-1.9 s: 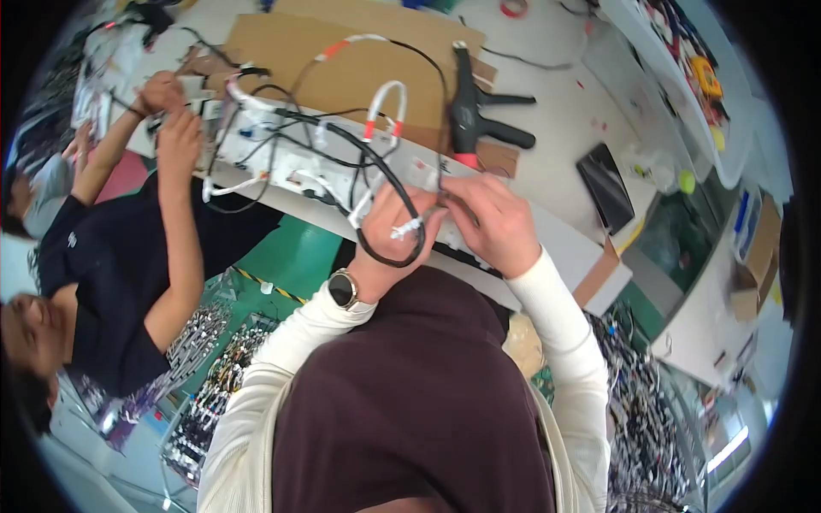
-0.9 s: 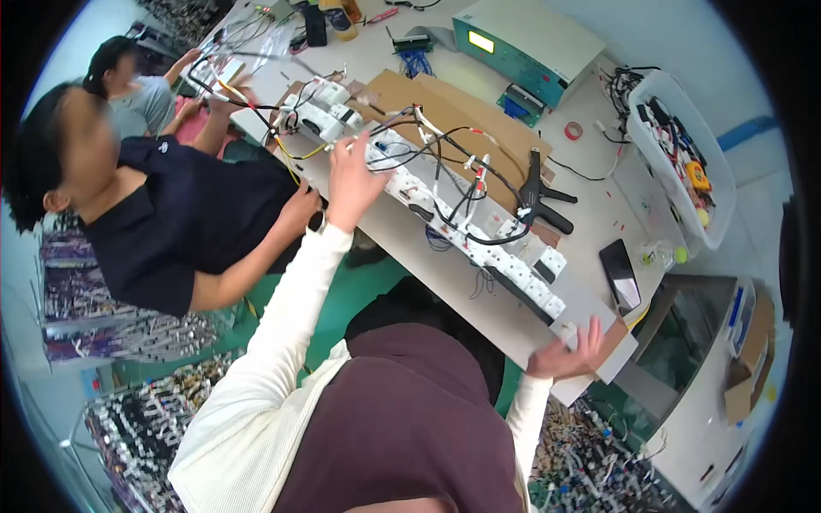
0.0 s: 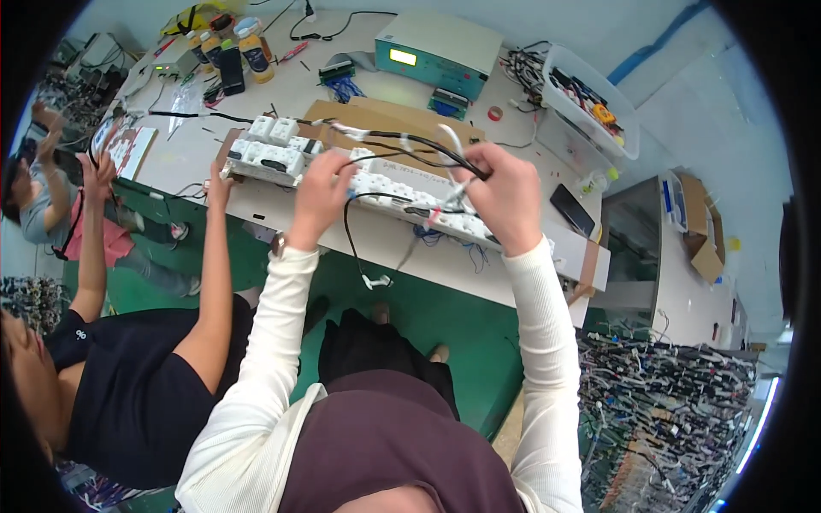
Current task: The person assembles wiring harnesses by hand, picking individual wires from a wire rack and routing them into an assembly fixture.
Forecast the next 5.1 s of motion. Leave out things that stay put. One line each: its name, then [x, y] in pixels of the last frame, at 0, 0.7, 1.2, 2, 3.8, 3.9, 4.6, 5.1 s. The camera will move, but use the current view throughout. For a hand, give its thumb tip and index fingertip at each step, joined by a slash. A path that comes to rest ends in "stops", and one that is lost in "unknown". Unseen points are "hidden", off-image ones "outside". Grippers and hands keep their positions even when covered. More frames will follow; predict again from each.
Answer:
black wiring harness with white connectors: [417, 144] [466, 436] outside [581, 495] hidden hidden hidden hidden
black wiring harness with white connectors: hidden hidden hidden hidden hidden [485, 101] [488, 23] [508, 12]
left hand: [352, 167]/[349, 167] [272, 367]/[338, 306] [589, 506]/[573, 508] [598, 393]/[600, 393] [444, 305]/[430, 284] [478, 196]/[445, 169] [426, 178]/[436, 188] [441, 131]/[420, 109]
right hand: [465, 169]/[470, 159] [523, 470]/[527, 455] outside outside [559, 280]/[566, 273] [553, 242]/[559, 230] [472, 109]/[447, 96] [444, 137]/[437, 122]

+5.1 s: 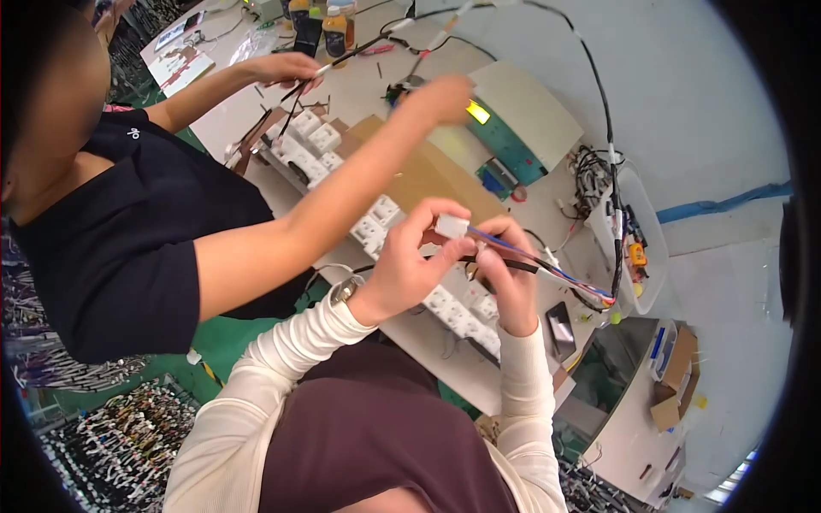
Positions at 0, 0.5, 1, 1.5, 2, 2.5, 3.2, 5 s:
black wiring harness with white connectors: [611, 154] [490, 155] [484, 167] [439, 175] [431, 199] [389, 152] [394, 168] [390, 188]
left hand: [472, 247]/[465, 212] [348, 271]/[348, 268] [378, 246]/[380, 249] [364, 276]/[371, 281] [345, 281]/[343, 294] [362, 276]/[365, 284] [381, 273]/[374, 241] [363, 248]/[351, 247]
right hand: [472, 255]/[475, 231] [347, 226]/[352, 222] [350, 216]/[351, 209] [349, 229]/[350, 219] [370, 256]/[378, 236] [492, 263]/[487, 251] [432, 224]/[420, 224] [389, 224]/[403, 208]

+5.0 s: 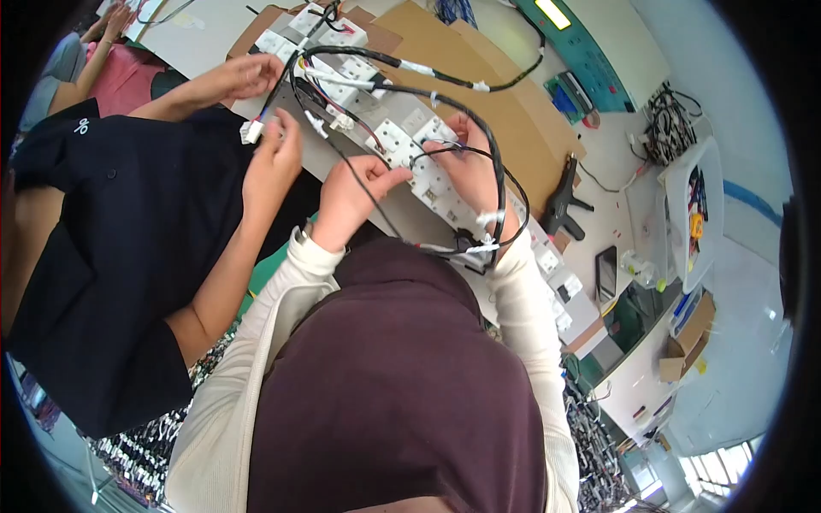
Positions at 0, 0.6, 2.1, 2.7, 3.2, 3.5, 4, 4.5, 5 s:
black wiring harness with white connectors: [434, 100] [502, 128] [501, 128] [504, 134] [499, 140] [490, 156] [472, 164] stops
left hand: [401, 180]/[385, 177] [430, 234]/[427, 247] [440, 222]/[447, 220] [445, 267]/[445, 252] [360, 273]/[351, 270] [372, 310]/[363, 314] [422, 266]/[409, 269] [440, 222]/[425, 223] [451, 204]/[440, 205]
right hand: [435, 149]/[451, 126] [480, 288]/[474, 251] [472, 231]/[470, 211] [478, 217]/[474, 197] [476, 216]/[470, 196] [471, 220]/[464, 202] [457, 222]/[452, 198] [455, 221]/[466, 188] [454, 225]/[466, 201]

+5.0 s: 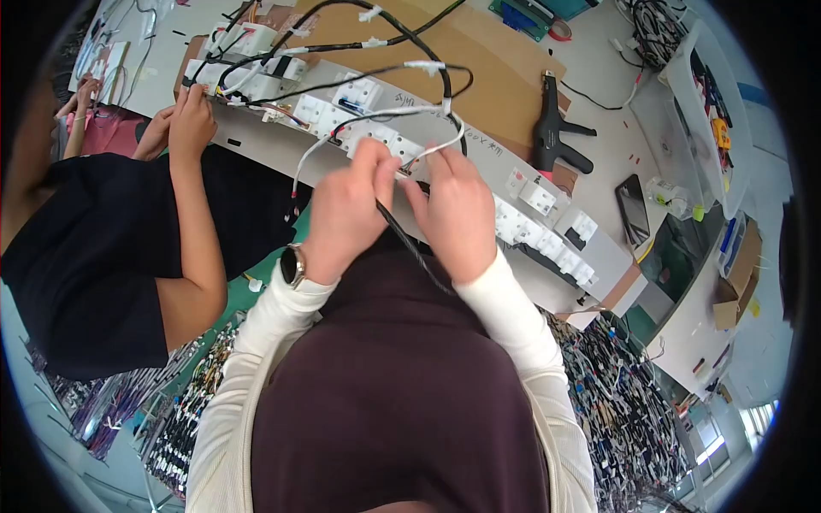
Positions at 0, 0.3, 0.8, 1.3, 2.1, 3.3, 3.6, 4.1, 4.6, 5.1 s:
black wiring harness with white connectors: [410, 103] [413, 98] [402, 99] [402, 88] [508, 156] [433, 138] [439, 148] [460, 159] [463, 138] [437, 128]
left hand: [387, 158]/[375, 162] [367, 188]/[350, 178] [319, 197]/[335, 199] [352, 142]/[337, 155] [535, 183]/[545, 161] [435, 257]/[428, 234] [400, 306]/[401, 305] [319, 224]/[303, 193] [355, 287]/[355, 292] [469, 226]/[465, 224]
right hand: [412, 183]/[419, 152] [371, 185]/[362, 165] [393, 160]/[393, 127] [382, 158]/[406, 126] [496, 292]/[493, 267] [474, 234]/[468, 231] [471, 229]/[464, 223] [475, 220]/[478, 216] [478, 217]/[480, 211] [484, 223]/[480, 217]

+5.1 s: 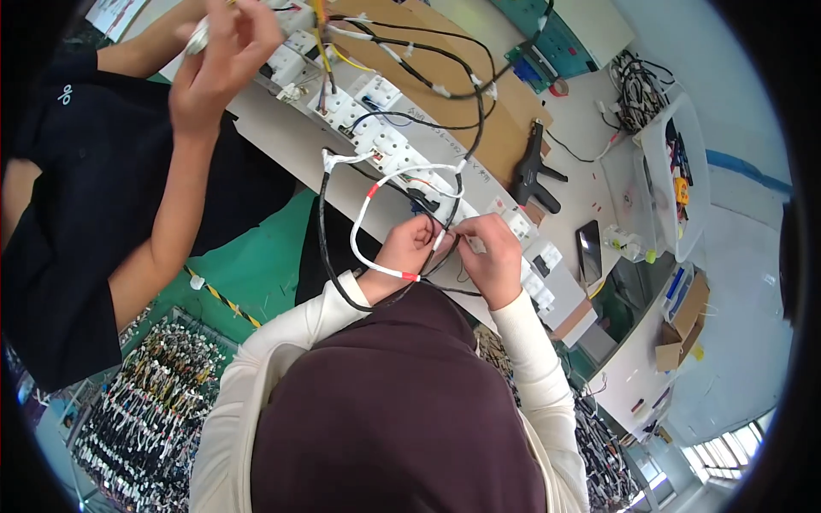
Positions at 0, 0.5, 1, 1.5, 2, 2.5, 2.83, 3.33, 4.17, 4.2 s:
black wiring harness with white connectors: [436, 147] [427, 140] [416, 133] [417, 148] [405, 145] [397, 142] [410, 146] [416, 144] [434, 154] [435, 153]
left hand: [446, 242]/[441, 240] [424, 227]/[422, 224] [431, 236]/[433, 252] [435, 230]/[430, 221] [279, 247]/[276, 245] [258, 286]/[256, 295] [263, 252]/[268, 266] [264, 295]/[263, 296] [295, 264]/[317, 310] [380, 237]/[398, 280]
right hand: [464, 240]/[463, 232] [456, 231]/[464, 230] [464, 230]/[475, 223] [472, 292]/[475, 274] [463, 251]/[465, 246] [473, 255]/[478, 250] [473, 258]/[471, 253] [468, 259]/[469, 254] [480, 243]/[495, 220] [480, 251]/[495, 225]

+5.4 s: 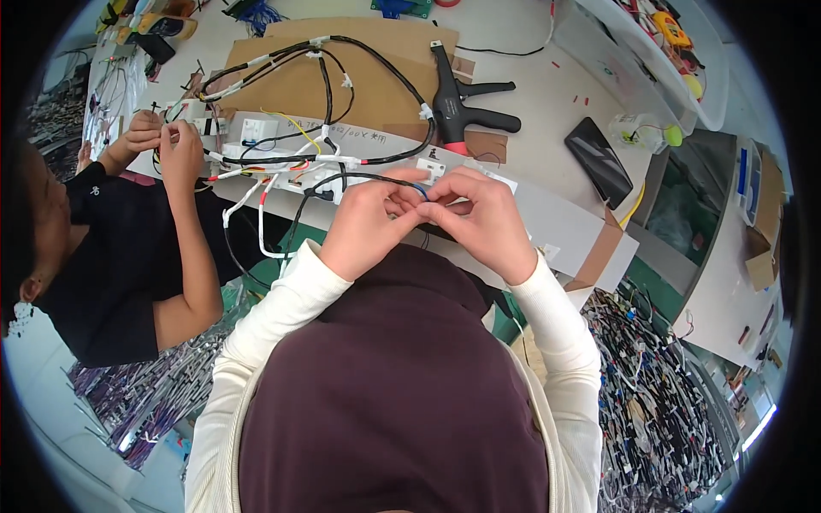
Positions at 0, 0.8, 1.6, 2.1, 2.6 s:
left hand: [422, 213]/[419, 195] [418, 197]/[419, 187] [420, 187]/[420, 180] [413, 182]/[405, 172] [438, 161]/[446, 149]
right hand: [429, 208]/[430, 198] [441, 167]/[441, 155] [438, 173]/[439, 165] [434, 187]/[419, 156] [410, 220]/[439, 199]

